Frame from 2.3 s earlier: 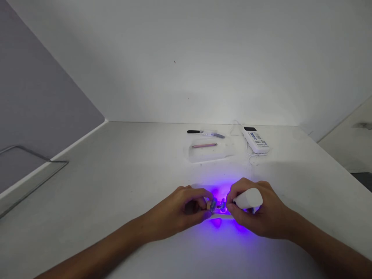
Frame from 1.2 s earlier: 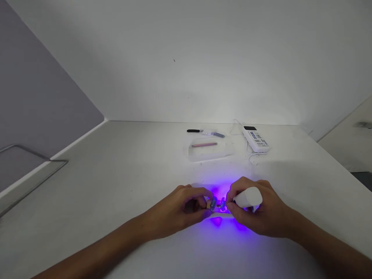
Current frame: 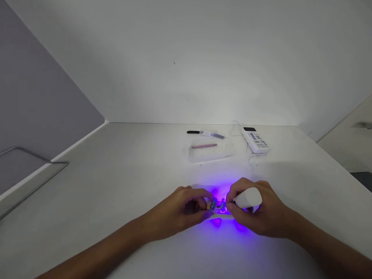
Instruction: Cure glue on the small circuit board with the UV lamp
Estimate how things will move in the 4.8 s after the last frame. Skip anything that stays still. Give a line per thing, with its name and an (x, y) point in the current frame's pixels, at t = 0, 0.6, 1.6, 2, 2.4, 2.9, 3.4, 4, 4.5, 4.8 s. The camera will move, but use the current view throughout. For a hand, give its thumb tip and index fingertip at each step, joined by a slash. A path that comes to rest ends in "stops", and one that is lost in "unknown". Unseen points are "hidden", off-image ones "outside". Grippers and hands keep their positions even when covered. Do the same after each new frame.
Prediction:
right hand: (230, 205)/(230, 207) (231, 206)/(231, 208) (233, 203)/(231, 207) (232, 202)/(231, 206) (232, 200)/(234, 202) stops

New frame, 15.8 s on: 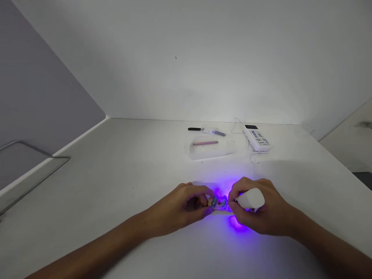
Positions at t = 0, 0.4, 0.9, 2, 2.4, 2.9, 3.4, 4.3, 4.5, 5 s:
white handheld UV lamp: (249, 199) (250, 199) (249, 200) (249, 199) (249, 199) (249, 199) (250, 199) (250, 194) (253, 192) (254, 190)
right hand: (235, 201)/(231, 206) (236, 202)/(232, 206) (235, 202)/(232, 206) (235, 201)/(233, 207) (235, 202)/(233, 207) (235, 202)/(233, 207) (235, 202)/(234, 207) (234, 200)/(236, 203) (235, 197)/(236, 200) (235, 195)/(239, 196)

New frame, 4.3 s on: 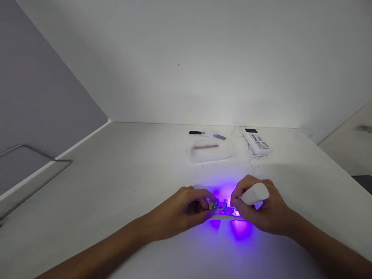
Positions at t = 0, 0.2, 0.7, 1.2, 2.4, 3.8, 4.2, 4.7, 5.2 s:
white handheld UV lamp: (252, 196) (254, 194) (256, 192) (257, 192) (257, 192) (257, 192) (257, 192) (257, 188) (254, 190)
right hand: (236, 202)/(238, 205) (237, 199)/(238, 202) (237, 197)/(241, 198) (236, 197)/(243, 198) (237, 197)/(243, 199) (238, 197)/(243, 199) (239, 197)/(242, 199) (239, 196)/(247, 190) (236, 196)/(243, 193)

